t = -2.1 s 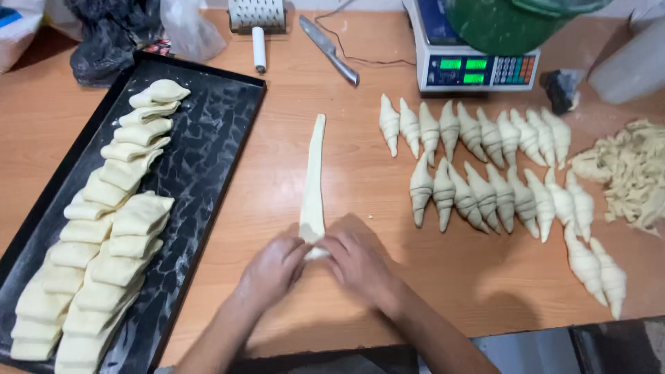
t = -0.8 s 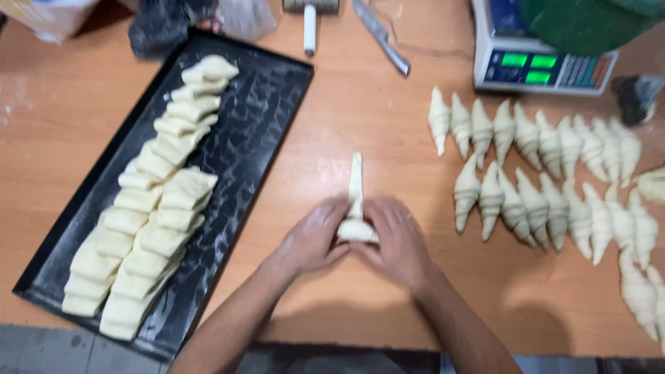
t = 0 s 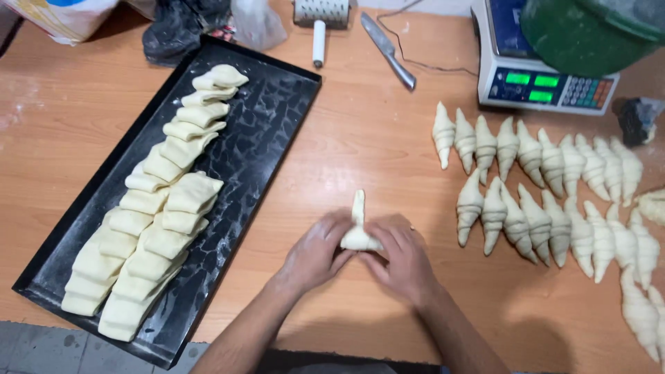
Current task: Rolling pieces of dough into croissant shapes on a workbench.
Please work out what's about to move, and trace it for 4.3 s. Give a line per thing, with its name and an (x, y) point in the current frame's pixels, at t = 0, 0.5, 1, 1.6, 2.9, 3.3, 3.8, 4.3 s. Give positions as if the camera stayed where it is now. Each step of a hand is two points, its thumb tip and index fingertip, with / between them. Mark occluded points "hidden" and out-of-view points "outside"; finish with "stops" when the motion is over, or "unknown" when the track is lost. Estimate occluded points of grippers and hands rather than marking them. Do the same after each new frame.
pale croissant dough piece: (359, 238) (359, 245) (358, 268) (359, 271) (431, 178) (444, 195) stops
pale croissant dough piece: (194, 192) (194, 192) (194, 192) (194, 192) (194, 192) (194, 192) (218, 172) (238, 141)
left hand: (353, 254)/(348, 217) (362, 279)/(349, 230) (353, 297)/(347, 265) (356, 289)/(353, 255) (303, 256)/(300, 238) (317, 260)/(315, 253) (308, 263)/(310, 250) (294, 244)/(298, 242)
right hand: (364, 257)/(374, 223) (346, 276)/(368, 228) (356, 299)/(364, 262) (363, 271)/(368, 250) (418, 197)/(449, 179) (195, 230)/(172, 212) (210, 171)/(224, 160) (234, 129)/(241, 123)

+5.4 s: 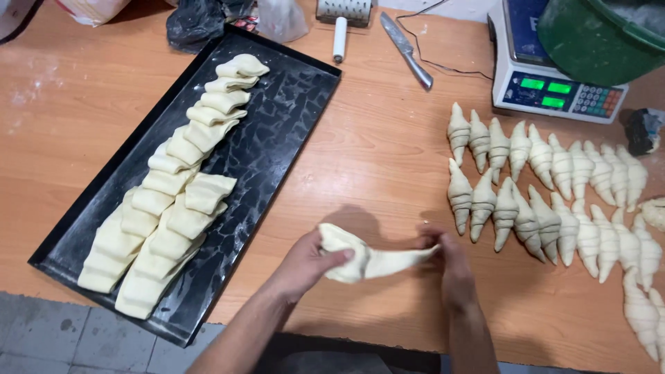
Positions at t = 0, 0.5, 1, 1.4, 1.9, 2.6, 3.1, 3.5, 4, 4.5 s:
pale croissant dough piece: (351, 256) (346, 275) (310, 227) (409, 281) (410, 142) (363, 202) (365, 230) (370, 209) (368, 225) (365, 258)
left hand: (344, 240)/(349, 235) (345, 230)/(324, 234) (303, 217)/(307, 183) (385, 287)/(383, 255) (399, 118)/(426, 95) (359, 267)/(355, 224) (341, 280)/(354, 257) (367, 230)/(365, 181) (354, 282)/(358, 237) (354, 285)/(356, 261)
right hand: (447, 236)/(420, 233) (350, 286)/(344, 275) (414, 248)/(430, 221) (408, 280)/(423, 256) (472, 128)/(470, 110) (345, 272)/(363, 228) (375, 279)/(367, 257) (362, 225)/(386, 189) (353, 277)/(374, 233) (371, 279)/(375, 254)

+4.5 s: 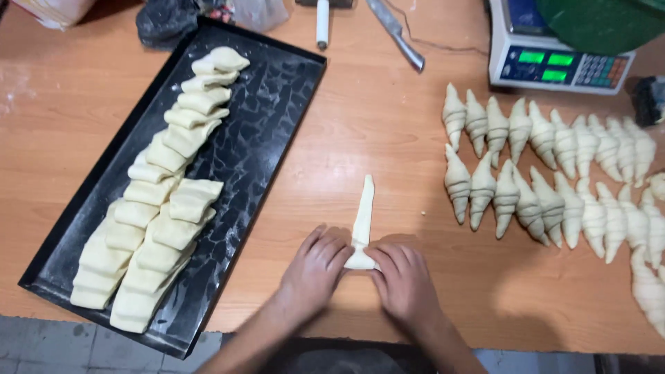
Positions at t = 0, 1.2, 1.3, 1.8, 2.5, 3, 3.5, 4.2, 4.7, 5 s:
pale croissant dough piece: (361, 255) (369, 220) (367, 242) (365, 231) (364, 233) (406, 239) (627, 266) hidden hidden hidden
pale croissant dough piece: (221, 61) (221, 61) (221, 61) (221, 61) (221, 61) (221, 61) (221, 61) (202, 56) (237, 28) (312, 192)
left hand: (351, 281)/(353, 257) (366, 239)/(358, 192) (358, 252)/(355, 221) (359, 243)/(353, 195) (400, 250)/(381, 202) (408, 247)/(402, 229) (357, 199)/(355, 178) (363, 214)/(365, 217) (342, 173)/(354, 169) (263, 186)/(315, 171)
right hand: (368, 276)/(370, 250) (369, 238)/(383, 204) (374, 255)/(379, 229) (357, 246)/(376, 205) (409, 222)/(421, 223) (438, 263)/(424, 242) (615, 276)/(646, 270) (206, 73)/(197, 66) (237, 16)/outside (327, 177)/(324, 158)

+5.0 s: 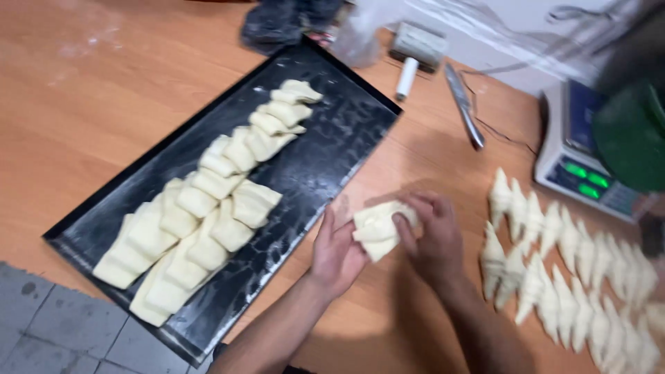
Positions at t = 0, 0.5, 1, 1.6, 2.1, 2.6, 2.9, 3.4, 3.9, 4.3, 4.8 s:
pale croissant dough piece: (381, 228) (398, 297) (433, 342) (441, 333) outside outside (437, 283) (451, 255) (447, 277) stops
left hand: (327, 204)/(379, 205) (356, 260)/(376, 261) (424, 282)/(406, 275) (397, 271)/(401, 235) outside/(602, 350) (538, 262)/(585, 261) (375, 306)/(397, 294) (402, 266)/(413, 237) (389, 328)/(404, 292) (406, 281)/(411, 258) (408, 276)/(415, 230)
right hand: (398, 217)/(404, 199) (461, 295)/(454, 286) (394, 315)/(380, 307) (426, 346)/(441, 310) outside/(644, 347) (598, 274)/(615, 266) (418, 327)/(415, 304) (418, 272)/(433, 243) (393, 344)/(419, 303) (416, 287)/(422, 269) (411, 276)/(446, 244)

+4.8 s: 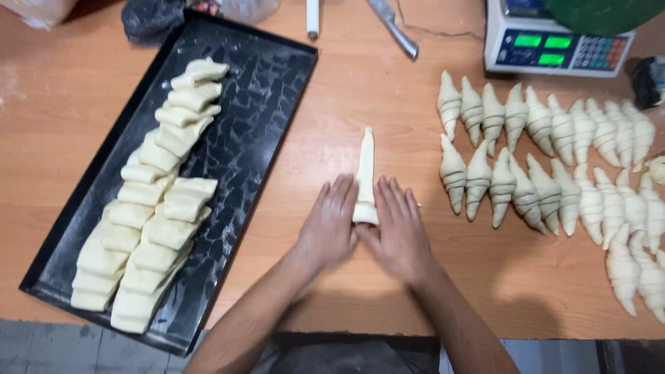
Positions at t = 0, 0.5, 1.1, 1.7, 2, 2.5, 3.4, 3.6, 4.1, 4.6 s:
pale croissant dough piece: (365, 208) (360, 227) (358, 245) (358, 214) (362, 236) (357, 233) (365, 258) (361, 261) (364, 212) (576, 256)
left hand: (359, 227)/(351, 181) (351, 275)/(352, 242) (348, 258)/(347, 238) (354, 227)/(350, 201) (353, 265)/(350, 237) (349, 245)/(346, 221) (354, 275)/(351, 245) (380, 314)/(381, 279) (381, 225)/(369, 201) (383, 211)/(373, 191)
right hand: (356, 225)/(379, 184) (355, 278)/(366, 246) (364, 260)/(365, 239) (357, 234)/(365, 203) (363, 275)/(374, 242) (363, 246)/(366, 223) (363, 248)/(371, 236) (368, 218)/(387, 201) (403, 298)/(399, 289) (556, 258)/(587, 246)

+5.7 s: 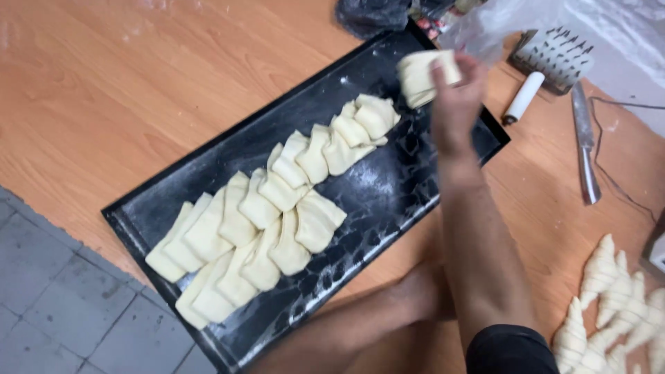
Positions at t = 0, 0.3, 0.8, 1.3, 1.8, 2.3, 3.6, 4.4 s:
pale croissant dough piece: (428, 76) (461, 218) (473, 369) outside (415, 329) outside (470, 366) (479, 370)
left hand: (446, 235)/(452, 241) (398, 214)/(443, 222) (426, 326)/(444, 329) outside (416, 227)/(387, 235) outside outside/(425, 363) outside/(441, 346)
right hand: (434, 64)/(452, 57) (489, 200)/(503, 181) outside outside outside outside outside outside

